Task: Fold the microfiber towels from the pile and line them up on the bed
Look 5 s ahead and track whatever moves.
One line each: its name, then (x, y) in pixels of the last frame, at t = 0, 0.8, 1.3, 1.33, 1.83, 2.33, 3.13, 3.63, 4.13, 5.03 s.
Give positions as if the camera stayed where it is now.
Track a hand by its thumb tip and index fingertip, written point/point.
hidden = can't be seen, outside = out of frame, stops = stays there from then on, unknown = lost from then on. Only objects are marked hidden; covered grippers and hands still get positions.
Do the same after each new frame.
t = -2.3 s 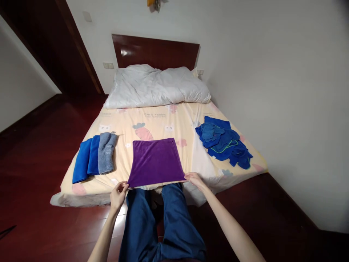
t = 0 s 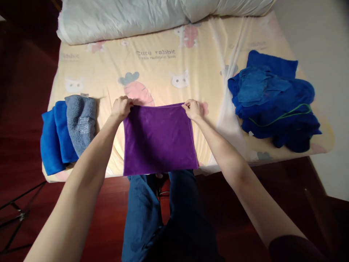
left hand: (133, 104)/(133, 106) (141, 164)/(139, 151) (126, 197)/(128, 181) (126, 196)/(128, 181) (125, 184)/(132, 171) (126, 171)/(130, 167) unknown
right hand: (183, 106)/(184, 107) (177, 160)/(172, 146) (193, 176)/(188, 163) (193, 176)/(188, 163) (196, 172)/(189, 164) (197, 164)/(191, 158) (198, 159)/(197, 159) (198, 153)/(196, 153) (195, 150)/(195, 153) (196, 150)/(198, 152)

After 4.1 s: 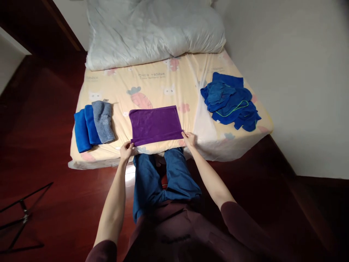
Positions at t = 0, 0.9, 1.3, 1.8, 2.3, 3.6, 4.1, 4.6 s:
purple microfiber towel: (156, 125) (156, 126) (157, 126) (156, 127) (156, 125) (157, 133) stops
left hand: (133, 143)/(132, 142) (133, 140)/(132, 141) (153, 148)/(154, 139) (145, 136)/(146, 137) (148, 143)/(150, 136) (134, 151)/(138, 145) (134, 147)/(136, 147) (133, 145)/(133, 148)
right hand: (181, 131)/(183, 136) (182, 131)/(184, 134) (171, 144)/(167, 136) (176, 132)/(174, 132) (174, 137)/(170, 133) (185, 141)/(179, 137) (184, 139)/(182, 139) (183, 136)/(187, 142)

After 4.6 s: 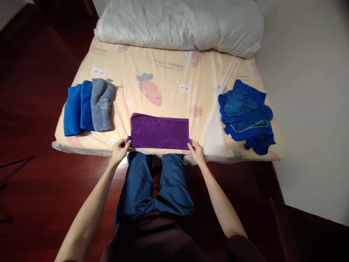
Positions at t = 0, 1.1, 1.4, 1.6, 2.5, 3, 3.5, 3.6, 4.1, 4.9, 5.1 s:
purple microfiber towel: (160, 132) (160, 133) (160, 132) (160, 132) (159, 134) (159, 136) (159, 136) (159, 136) (158, 136) (160, 140) (161, 140)
left hand: (131, 141)/(130, 144) (135, 148)/(142, 137) (132, 145)/(140, 137) (134, 144)/(138, 137) (131, 138)/(130, 139) (131, 138)/(128, 135) (136, 145)/(143, 139) (137, 146)/(143, 138) (133, 146)/(141, 137) (133, 141)/(132, 137) (133, 137)/(131, 135)
right hand: (189, 143)/(192, 150) (182, 149)/(176, 140) (187, 147)/(181, 138) (186, 146)/(182, 139) (188, 140)/(188, 139) (188, 140)/(192, 138) (183, 147)/(177, 139) (181, 148)/(178, 139) (186, 147)/(178, 138) (186, 142)/(185, 140) (187, 139)/(186, 140)

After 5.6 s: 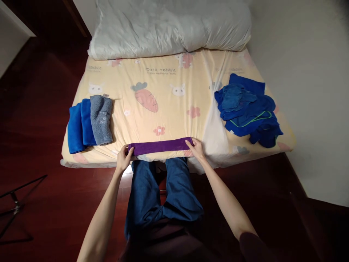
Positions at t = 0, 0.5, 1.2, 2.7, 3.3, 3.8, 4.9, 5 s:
purple microfiber towel: (160, 146) (163, 145) (162, 145) (126, 121) (105, 113) (92, 111) (115, 106) (118, 108)
left hand: (133, 147)/(131, 145) (147, 149)/(144, 140) (147, 154)/(139, 142) (92, 121)/(90, 110) (61, 113)/(59, 101) (71, 103)/(42, 77) (127, 112)/(127, 104) (131, 115)/(132, 105)
right hand: (186, 141)/(186, 142) (178, 143)/(181, 133) (178, 147)/(176, 138) (153, 146)/(152, 141) (119, 148)/(122, 143) unknown

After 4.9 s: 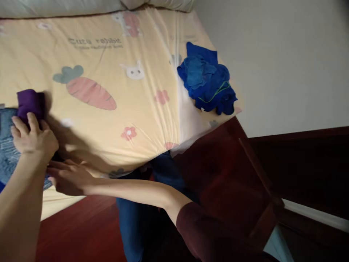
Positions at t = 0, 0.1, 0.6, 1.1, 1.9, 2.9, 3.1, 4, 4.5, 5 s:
purple microfiber towel: (34, 124) (43, 126) (42, 145) stops
stained light blue microfiber towel: (197, 74) (197, 74) (197, 74) (188, 94) (165, 142) (181, 212) (171, 244) (151, 255) (170, 242) (164, 231)
left hand: (62, 128)/(57, 113) (74, 131)/(67, 114) (153, 140)/(150, 128) (153, 139)/(150, 129) (163, 192)/(156, 183) outside unknown
right hand: (61, 176)/(30, 184) (71, 171)/(50, 181) (186, 98)/(187, 92) unknown

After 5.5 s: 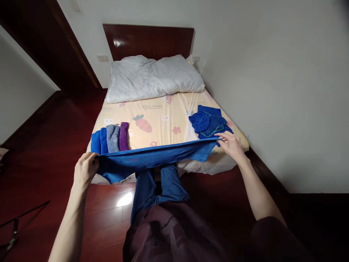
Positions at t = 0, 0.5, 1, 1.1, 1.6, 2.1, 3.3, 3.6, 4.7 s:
stained light blue microfiber towel: (157, 156) (160, 150) (163, 147) (163, 143) (164, 153) (169, 167) (168, 142) (166, 144) (162, 145)
left hand: (94, 158)/(99, 156) (98, 154)/(100, 151) (99, 139)/(102, 137) (100, 135)/(103, 133) (99, 155)/(103, 155) (113, 147)/(113, 148) (130, 162)/(132, 160) (133, 164)/(134, 163) (164, 155)/(165, 146)
right hand: (218, 139)/(214, 137) (223, 136)/(221, 135) (222, 128)/(222, 128) (221, 125)/(222, 124) (228, 147)/(227, 147) (221, 138)/(222, 138) (208, 150)/(206, 150) (208, 151)/(205, 151) (203, 126)/(203, 124)

